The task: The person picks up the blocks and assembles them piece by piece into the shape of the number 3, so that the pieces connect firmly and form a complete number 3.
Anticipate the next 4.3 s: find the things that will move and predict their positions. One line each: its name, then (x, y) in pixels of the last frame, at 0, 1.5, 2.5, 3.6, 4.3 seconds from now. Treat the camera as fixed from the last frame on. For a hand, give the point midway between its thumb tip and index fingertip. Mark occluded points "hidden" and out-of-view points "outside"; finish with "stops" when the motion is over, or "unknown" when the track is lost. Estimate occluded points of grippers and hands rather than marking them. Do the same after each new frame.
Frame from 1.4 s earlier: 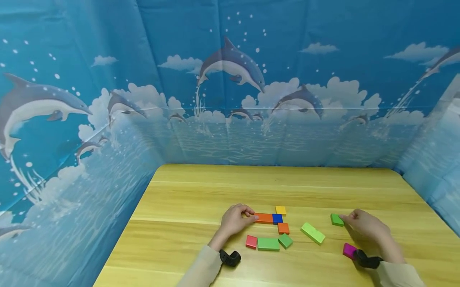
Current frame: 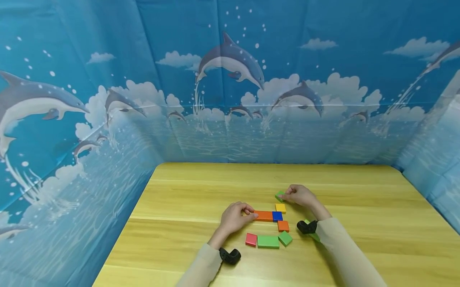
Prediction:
light green rectangular block: (313, 230) (313, 230) (307, 196) (265, 191) (267, 192)
right hand: (290, 197) (296, 197) (315, 195) (272, 188) (274, 189)

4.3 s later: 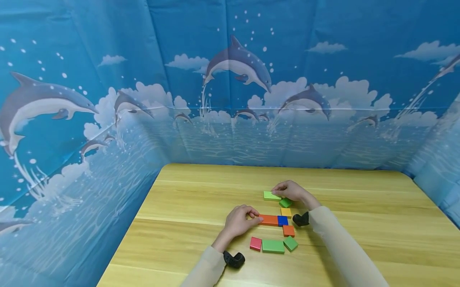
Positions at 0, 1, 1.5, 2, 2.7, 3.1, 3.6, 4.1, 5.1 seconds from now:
magenta square block: (358, 257) (358, 257) (358, 257) (350, 246) (276, 181) (259, 182) (258, 181) (256, 183) (257, 197)
right hand: (280, 192) (280, 193) (332, 197) (358, 244) (285, 181) (268, 185) (268, 180) (265, 181) (262, 194)

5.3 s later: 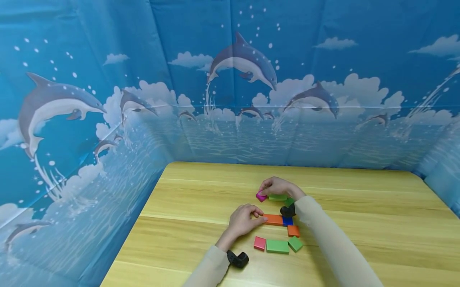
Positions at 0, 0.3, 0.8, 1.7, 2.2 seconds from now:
right hand: (267, 193) (268, 193) (270, 193) (270, 189) (294, 184)

